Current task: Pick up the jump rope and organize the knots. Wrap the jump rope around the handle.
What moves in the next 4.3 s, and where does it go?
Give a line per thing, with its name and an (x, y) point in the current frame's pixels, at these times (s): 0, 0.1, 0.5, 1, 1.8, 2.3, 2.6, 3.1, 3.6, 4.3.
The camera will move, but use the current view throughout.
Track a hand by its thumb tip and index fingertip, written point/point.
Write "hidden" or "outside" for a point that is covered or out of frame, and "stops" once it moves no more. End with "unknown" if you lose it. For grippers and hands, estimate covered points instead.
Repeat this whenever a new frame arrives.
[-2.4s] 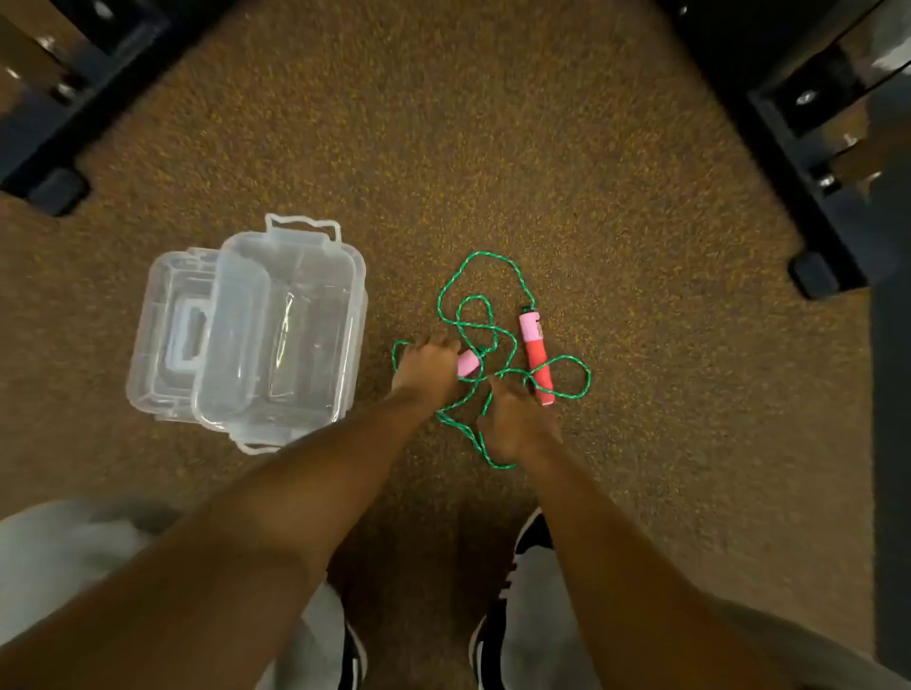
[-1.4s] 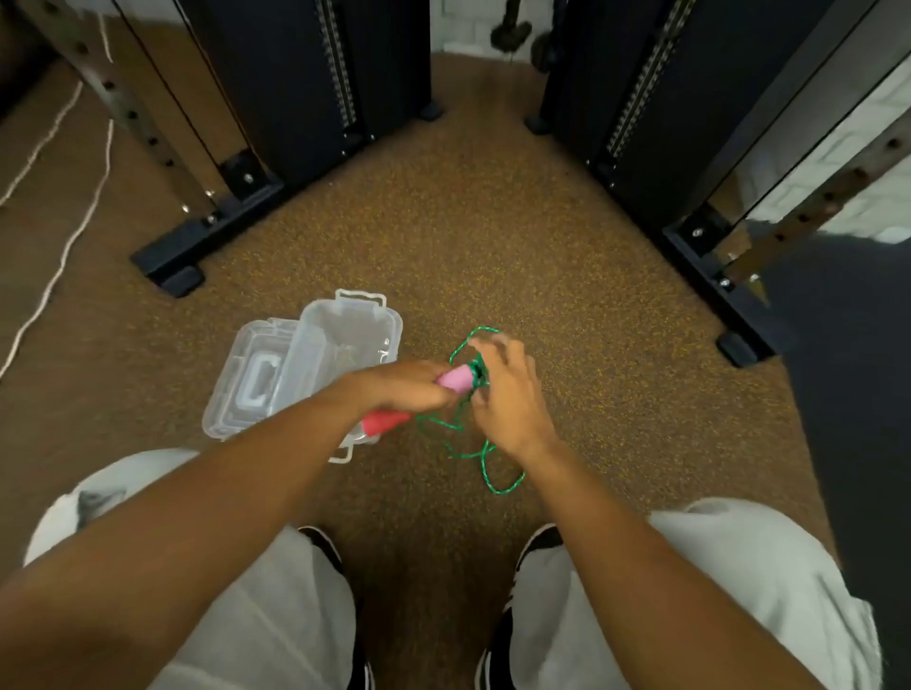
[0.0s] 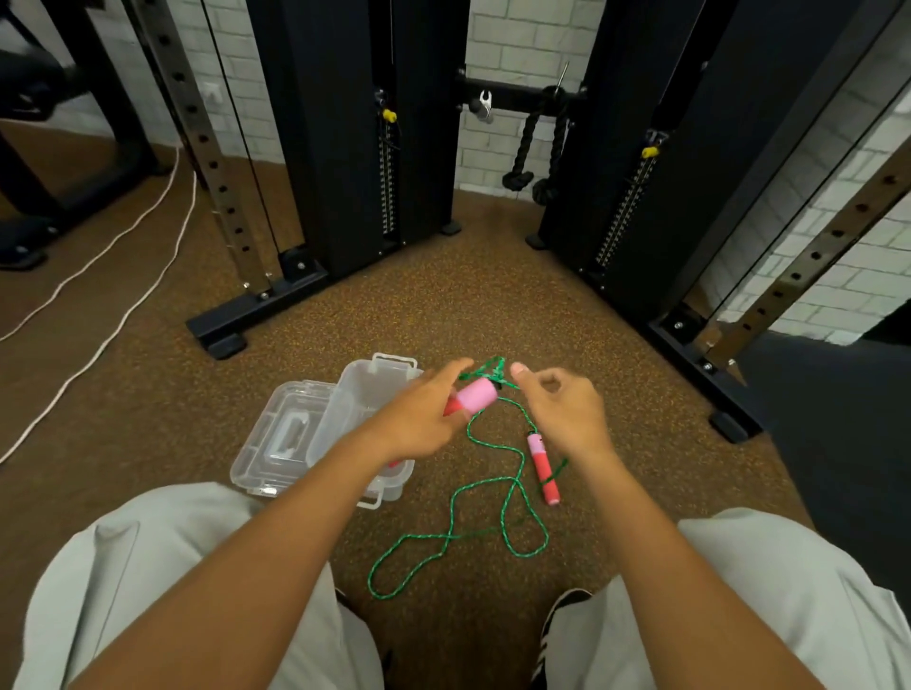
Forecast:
green jump rope with pink and red handles: (484, 391) (474, 390) (468, 393) (459, 389) (473, 428) (466, 420) (466, 402) (460, 400) (451, 401) (471, 416)
left hand: (471, 413)/(476, 364) (457, 413)/(475, 362) (486, 402)/(489, 400) (471, 385)/(493, 386) (489, 392)/(500, 397) (483, 376)/(495, 378) (478, 356)/(488, 348) (475, 354)/(479, 348) (460, 366)/(471, 347) (486, 378)/(501, 377)
right hand: (515, 366)/(524, 387) (557, 351)/(554, 369) (611, 366)/(602, 378) (491, 384)/(493, 368) (508, 346)/(507, 374) (518, 361)/(512, 354) (494, 376)/(481, 360) (478, 397)/(470, 396) (472, 407)/(464, 401) (497, 367)/(493, 356)

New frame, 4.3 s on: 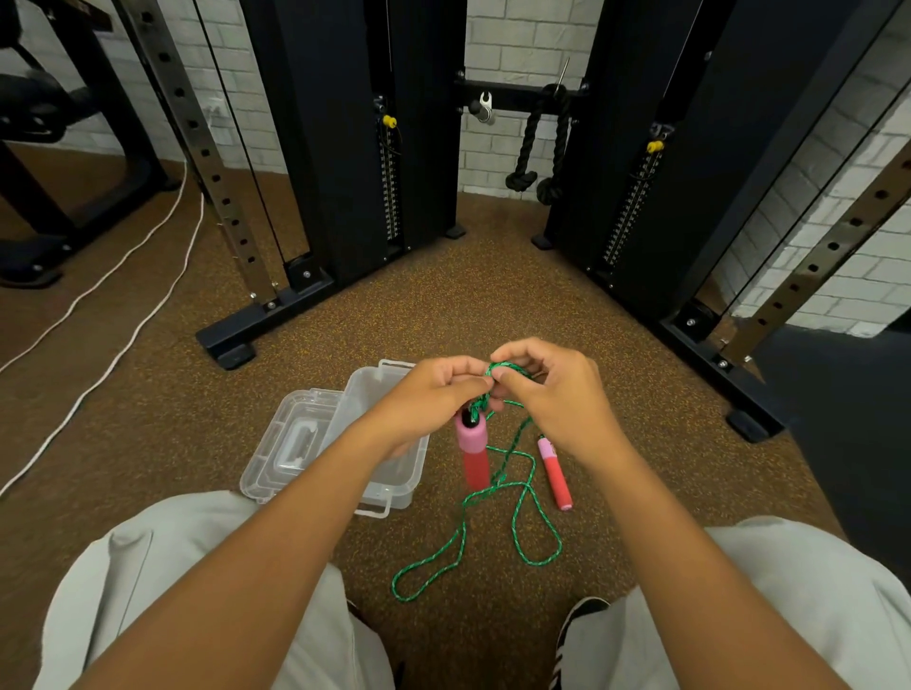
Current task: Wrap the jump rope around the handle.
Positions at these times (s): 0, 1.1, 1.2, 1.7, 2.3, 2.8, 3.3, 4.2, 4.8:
green jump rope with pink and red handles: (471, 424) (462, 422) (463, 407) (461, 398) (470, 420) (462, 434) (459, 412) (463, 393) (469, 424)
left hand: (486, 384)/(502, 383) (483, 373)/(499, 379) (475, 358)/(494, 352) (464, 363)/(485, 352) (486, 383)/(507, 384) (490, 391)/(509, 399) (485, 368)/(508, 369) (471, 386)/(495, 334) (495, 393)/(514, 387)
right hand: (496, 374)/(492, 362) (502, 373)/(496, 370) (502, 379)/(491, 375) (478, 403)/(479, 405) (501, 367)/(504, 364) (493, 365)/(496, 367) (507, 358)/(502, 360) (487, 393)/(483, 398) (496, 374)/(499, 371)

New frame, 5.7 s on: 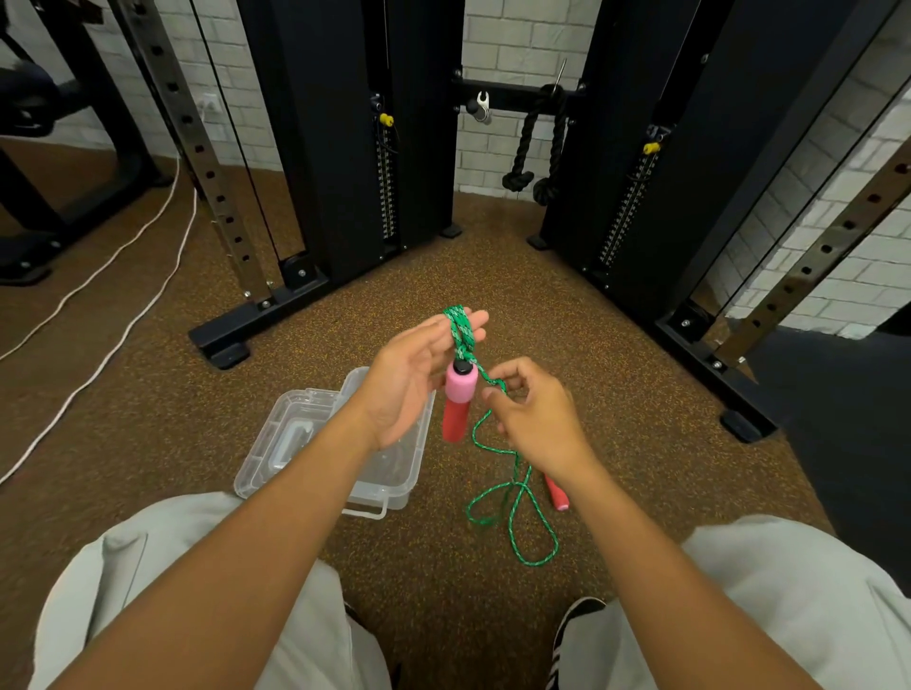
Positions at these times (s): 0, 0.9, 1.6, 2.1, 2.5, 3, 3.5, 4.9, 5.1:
green jump rope with pink and red handles: (461, 373) (435, 353) (460, 422) (464, 377) (455, 390) (454, 426) (464, 407) (468, 419) (471, 421)
left hand: (449, 324)/(479, 311) (430, 311)/(450, 288) (497, 381)/(511, 398) (443, 318)/(486, 318) (461, 334)/(489, 339) (482, 343)/(503, 415) (456, 322)/(505, 366) (478, 330)/(523, 399) (476, 333)/(523, 393)
right hand: (487, 387)/(489, 378) (481, 373)/(486, 387) (512, 348)/(509, 365) (497, 373)/(487, 377) (484, 392)/(481, 398) (487, 383)/(498, 391) (509, 364)/(505, 371) (511, 359)/(516, 369) (516, 356)/(515, 364)

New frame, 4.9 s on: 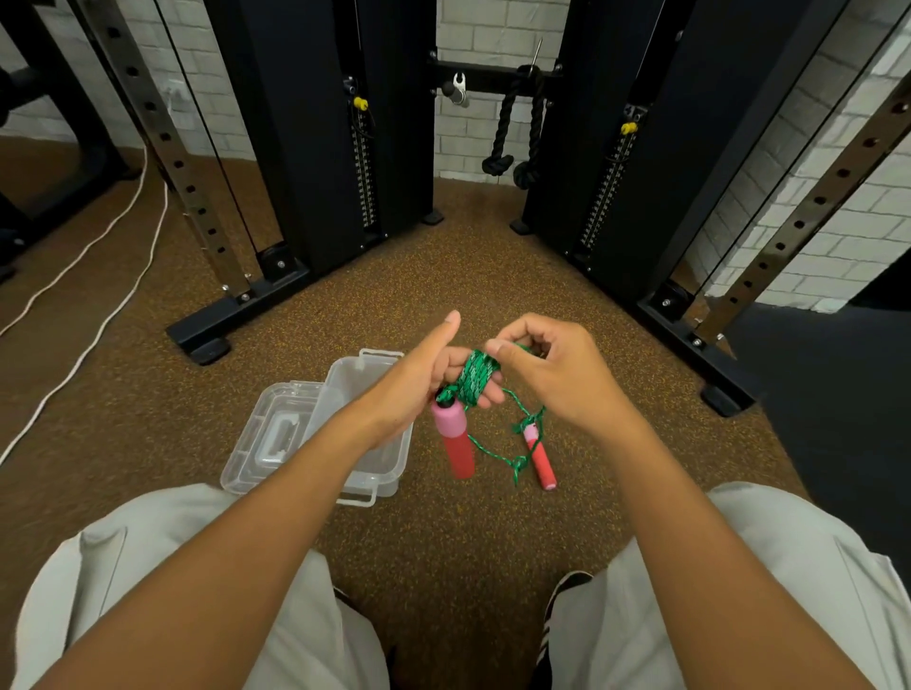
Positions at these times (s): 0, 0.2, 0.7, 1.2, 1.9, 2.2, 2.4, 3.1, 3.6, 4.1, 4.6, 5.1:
green jump rope with pink and red handles: (450, 407) (453, 408) (452, 382) (435, 378) (443, 418) (444, 415) (438, 411) (430, 406) (427, 379) (438, 369) (437, 408) (448, 406)
left hand: (456, 317)/(504, 385) (454, 320)/(503, 379) (424, 302)/(485, 325) (442, 304)/(484, 329) (480, 374)/(493, 396) (470, 367)/(492, 384) (467, 364)/(488, 382) (447, 352)/(461, 371) (428, 319)/(456, 330) (433, 315)/(469, 315) (464, 336)/(487, 387) (460, 337)/(499, 377)
right hand: (490, 345)/(495, 355) (495, 342)/(495, 350) (485, 367)/(474, 379) (469, 389)/(456, 391) (483, 360)/(493, 360) (489, 355)/(496, 359) (492, 361)/(492, 353) (505, 346)/(494, 370) (478, 357)/(485, 359) (455, 383)/(470, 409) (484, 358)/(488, 379) (494, 349)/(487, 369)

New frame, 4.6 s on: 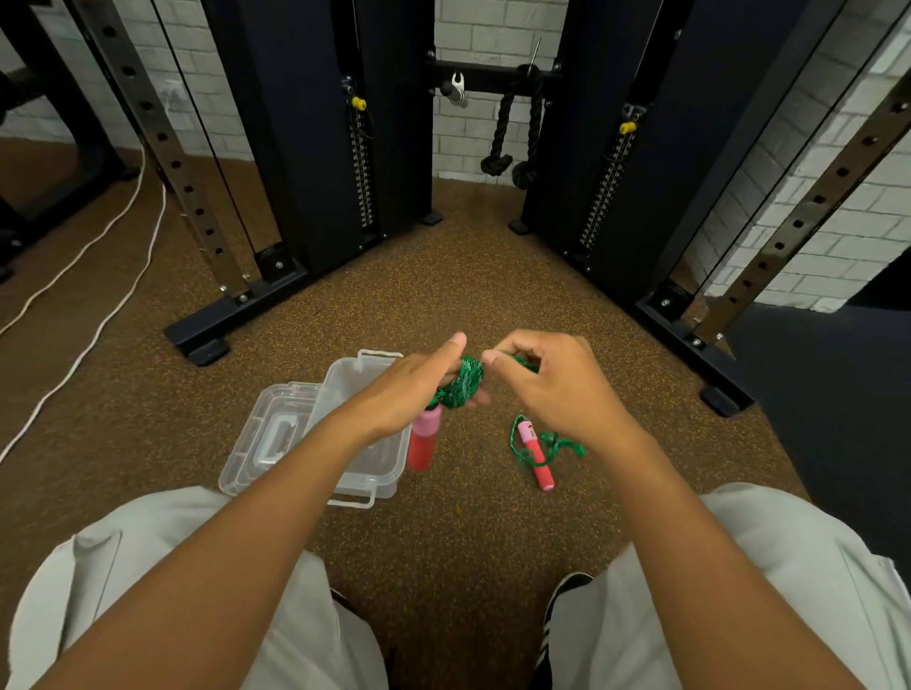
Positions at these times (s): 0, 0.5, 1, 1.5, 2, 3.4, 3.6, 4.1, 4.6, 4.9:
green jump rope with pink and red handles: (437, 404) (448, 402) (440, 363) (445, 395) (454, 415) (426, 365) (413, 355) (406, 343) (420, 356) (453, 401)
left hand: (464, 331)/(487, 383) (460, 333)/(500, 373) (431, 302)/(462, 304) (461, 320)/(474, 352) (479, 375)/(504, 387) (416, 303)/(453, 313) (401, 294)/(438, 300) (380, 294)/(422, 284) (422, 300)/(448, 302) (470, 340)/(476, 410)
right hand: (484, 353)/(489, 375) (495, 345)/(488, 365) (466, 391)/(466, 415) (484, 382)/(482, 393) (495, 355)/(492, 356) (485, 352)/(488, 350) (483, 378)/(488, 364) (489, 363)/(476, 384) (460, 378)/(459, 385) (462, 377)/(464, 398)

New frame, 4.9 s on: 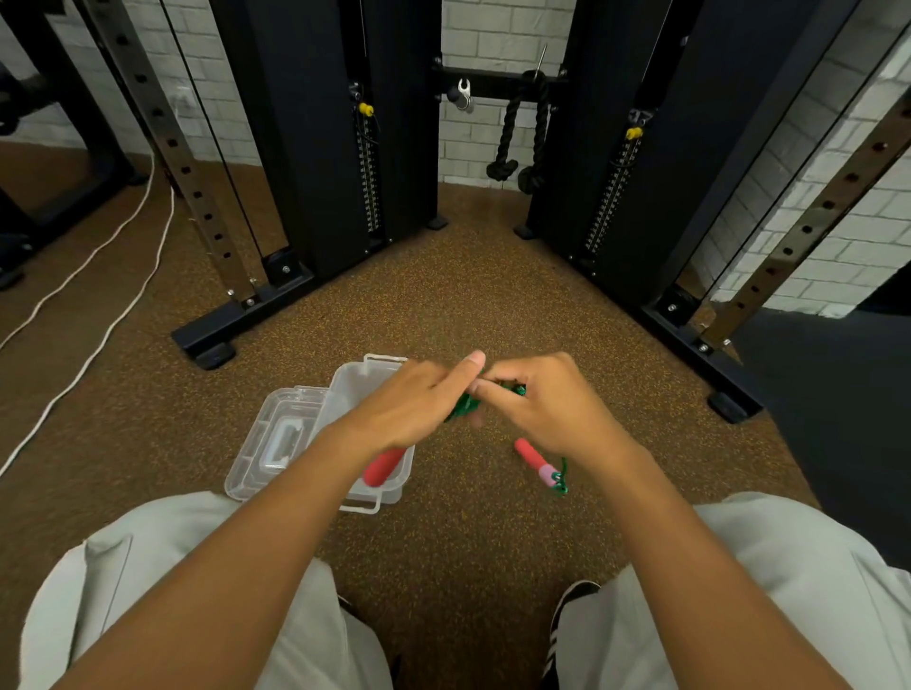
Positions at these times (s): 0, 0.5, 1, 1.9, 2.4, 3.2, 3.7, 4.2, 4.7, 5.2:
green jump rope with pink and red handles: (461, 407) (434, 408) (425, 398) (424, 366) (417, 338) (458, 417) (449, 378) (443, 377) (459, 418) (455, 407)
left hand: (478, 346)/(484, 417) (468, 367)/(480, 405) (448, 346)/(460, 371) (411, 297)/(456, 309) (383, 280)/(428, 277) (464, 331)/(509, 418) (381, 284)/(482, 319) (418, 302)/(476, 327) (476, 330)/(493, 426) (450, 315)/(505, 387)
right hand: (470, 383)/(472, 404) (493, 391)/(498, 361) (518, 343)/(502, 365) (494, 359)/(500, 364) (468, 379)/(471, 368) (495, 357)/(517, 396) (499, 356)/(493, 360) (479, 399)/(479, 407) (485, 381)/(492, 390) (507, 357)/(505, 361)

